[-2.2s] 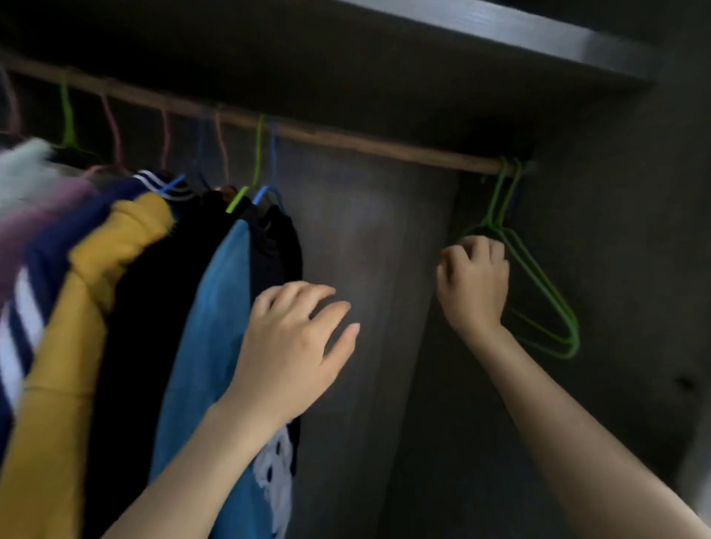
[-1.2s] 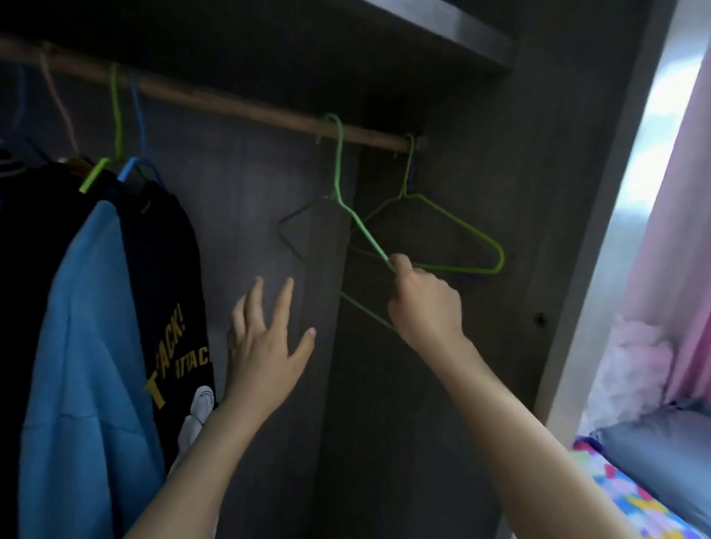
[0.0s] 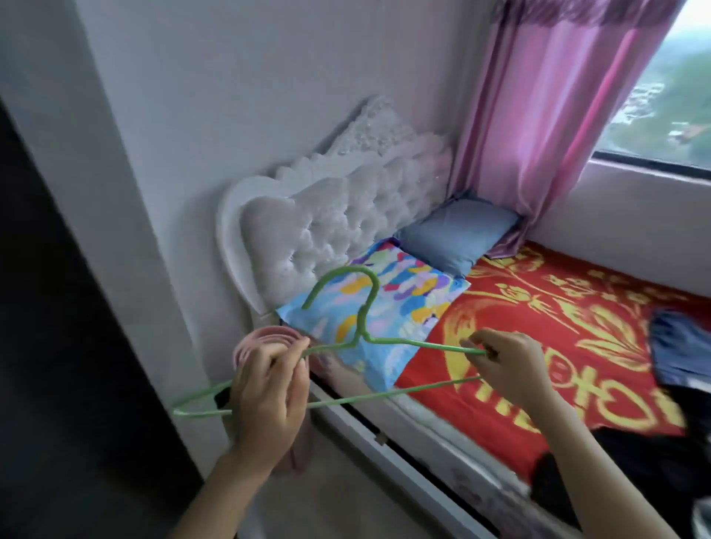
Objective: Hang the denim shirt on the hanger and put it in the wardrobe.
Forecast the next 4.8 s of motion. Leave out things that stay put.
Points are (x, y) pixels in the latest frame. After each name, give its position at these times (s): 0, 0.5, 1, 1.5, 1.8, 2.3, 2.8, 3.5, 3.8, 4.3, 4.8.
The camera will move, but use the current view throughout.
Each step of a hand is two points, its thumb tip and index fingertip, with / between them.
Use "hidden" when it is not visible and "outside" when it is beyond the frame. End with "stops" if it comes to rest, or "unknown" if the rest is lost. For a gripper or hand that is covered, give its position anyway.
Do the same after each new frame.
light green clothes hanger: (361, 341) (633, 426) outside outside outside outside outside outside outside outside outside
left hand: (298, 352)/(304, 331) (575, 400)/(574, 394) (695, 381)/(688, 390) outside outside outside outside outside outside outside outside
right hand: (465, 349)/(473, 355) outside outside outside outside outside outside outside outside outside outside

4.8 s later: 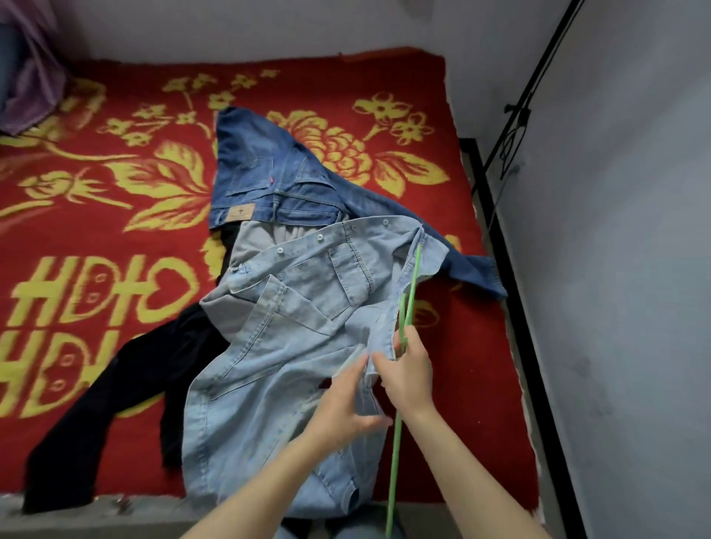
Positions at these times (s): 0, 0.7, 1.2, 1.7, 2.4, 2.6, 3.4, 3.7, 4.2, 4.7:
light green clothes hanger: (407, 339) (322, 340) (226, 299) (205, 222) outside (187, 171) (247, 332) (268, 321) (284, 275) outside
light blue denim shirt: (306, 356) (247, 369) (171, 371) (199, 352) (154, 286) (189, 321) (160, 363) (160, 345) (168, 333) (156, 235)
left hand: (391, 421)/(369, 351) (114, 333)/(104, 369) outside outside outside outside outside outside outside outside
right hand: (376, 354)/(394, 350) (274, 372)/(300, 352) (219, 314)/(212, 319) (198, 251)/(191, 220) (32, 41)/outside (169, 216)/(174, 177) (212, 373)/(233, 350) (247, 338)/(253, 338) (255, 303)/(263, 292) outside

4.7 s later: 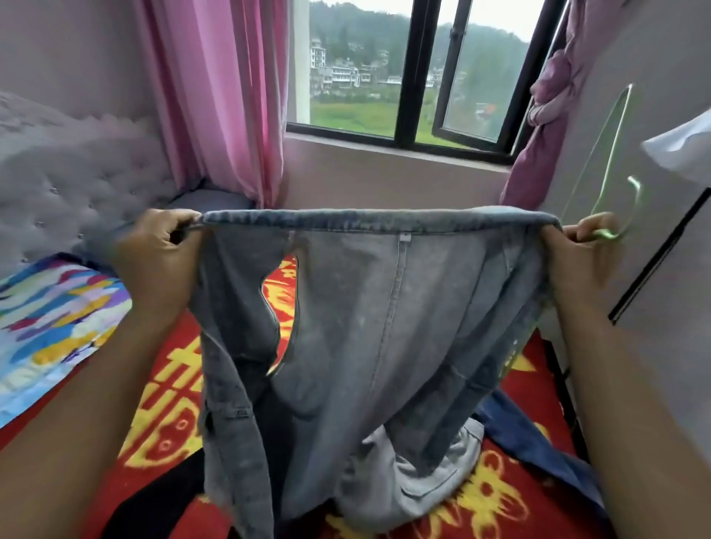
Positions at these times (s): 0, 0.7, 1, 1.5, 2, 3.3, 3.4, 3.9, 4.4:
light green clothes hanger: (589, 236) (522, 364) (527, 392) (503, 401) (469, 405) (400, 351) (399, 348) (390, 308) (359, 319)
light blue denim shirt: (361, 345) (381, 430) (382, 450) (358, 466) (359, 472) (363, 446) (362, 443) (344, 419) (379, 419)
left hand: (197, 222)/(194, 214) (260, 326)/(258, 325) (299, 369)/(273, 370) (310, 363)/(290, 367) (315, 362)/(295, 372) (342, 346)/(353, 335) (342, 342)/(349, 330) (320, 314)/(329, 292) (306, 322)/(307, 302)
right hand: (540, 221)/(577, 238) (494, 376)/(520, 368) (497, 405)/(522, 393) (481, 392)/(469, 391) (447, 401)/(437, 408) (503, 423)/(506, 409) (498, 440)/(500, 426) (408, 454)/(407, 456) (527, 349)/(532, 349)

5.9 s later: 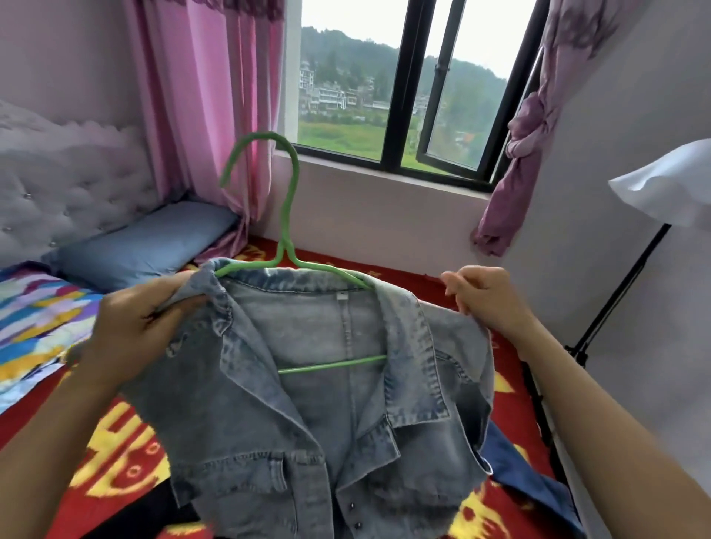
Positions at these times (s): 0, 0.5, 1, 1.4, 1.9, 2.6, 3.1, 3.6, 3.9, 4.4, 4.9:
light green clothes hanger: (286, 258) (172, 220) (95, 248) outside outside hidden hidden hidden hidden hidden hidden
light blue denim shirt: (317, 406) (237, 397) (143, 425) (110, 480) outside hidden hidden hidden hidden hidden hidden
left hand: (204, 293)/(206, 272) (62, 277)/(79, 257) outside outside unknown

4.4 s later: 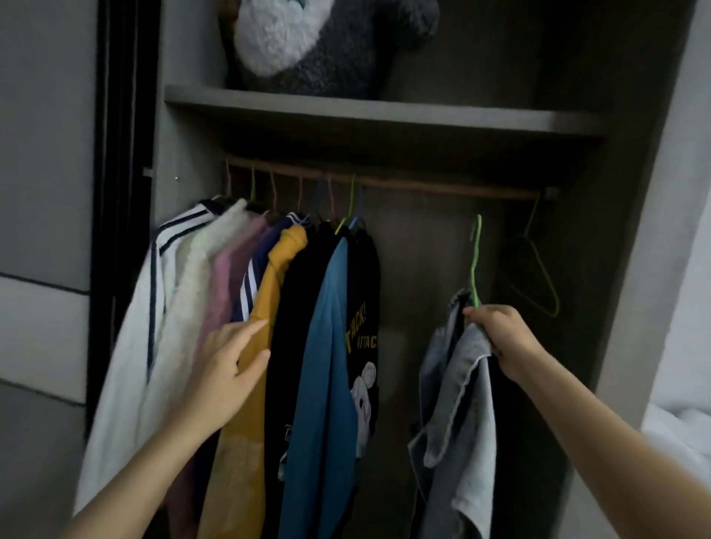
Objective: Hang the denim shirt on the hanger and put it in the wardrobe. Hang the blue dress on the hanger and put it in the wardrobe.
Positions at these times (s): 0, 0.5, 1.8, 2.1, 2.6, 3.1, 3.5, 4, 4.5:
light green clothes hanger: (473, 291) (435, 211) (364, 215) (368, 217) (368, 217) (368, 217) (368, 217) hidden hidden
yellow-green clothes hanger: (526, 238) (526, 238) (526, 238) (526, 238) (526, 238) (520, 208) (459, 268) (555, 382) outside
light blue denim shirt: (455, 422) (390, 317) (336, 290) (342, 285) (342, 285) (342, 285) (342, 285) (342, 285) hidden
left hand: (267, 347)/(268, 312) (300, 247)/(298, 228) (295, 252)/(291, 250) (325, 239)/(328, 241) (408, 282)/(409, 288) (414, 294)/(417, 298) (457, 330)/(447, 290) (494, 374)/(503, 371) (502, 521)/(531, 526)
right hand: (462, 311)/(463, 321) (438, 234)/(433, 241) (361, 234)/(362, 235) (402, 222)/(408, 236) (544, 289)/(554, 280) (542, 262)/(540, 236) (556, 354)/(538, 303) outside outside

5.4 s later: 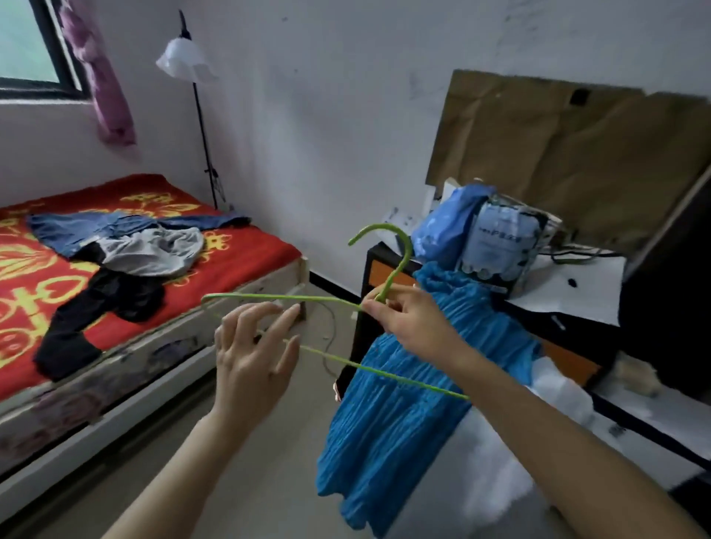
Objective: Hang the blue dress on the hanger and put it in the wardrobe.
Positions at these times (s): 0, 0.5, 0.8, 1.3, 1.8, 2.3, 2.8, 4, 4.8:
yellow-green clothes hanger: (378, 303) (613, 319) (584, 327) (520, 317) (549, 268) (523, 244) (388, 279) (88, 201) outside
blue dress: (417, 395) (441, 374) (456, 374) (429, 380) (454, 363) (442, 344) (350, 374) (26, 276) outside
left hand: (296, 329)/(293, 303) (471, 346)/(446, 304) (425, 364)/(440, 338) (388, 397)/(403, 366) (386, 383)/(386, 355) (349, 316)/(338, 307) (253, 286)/(292, 291) outside outside
right hand: (359, 300)/(360, 315) (611, 329)/(592, 319) (584, 344)/(571, 341) (489, 327)/(500, 327) (512, 275)/(535, 276) (470, 266)/(522, 257) (352, 311)/(389, 286) (111, 234)/(121, 218) outside

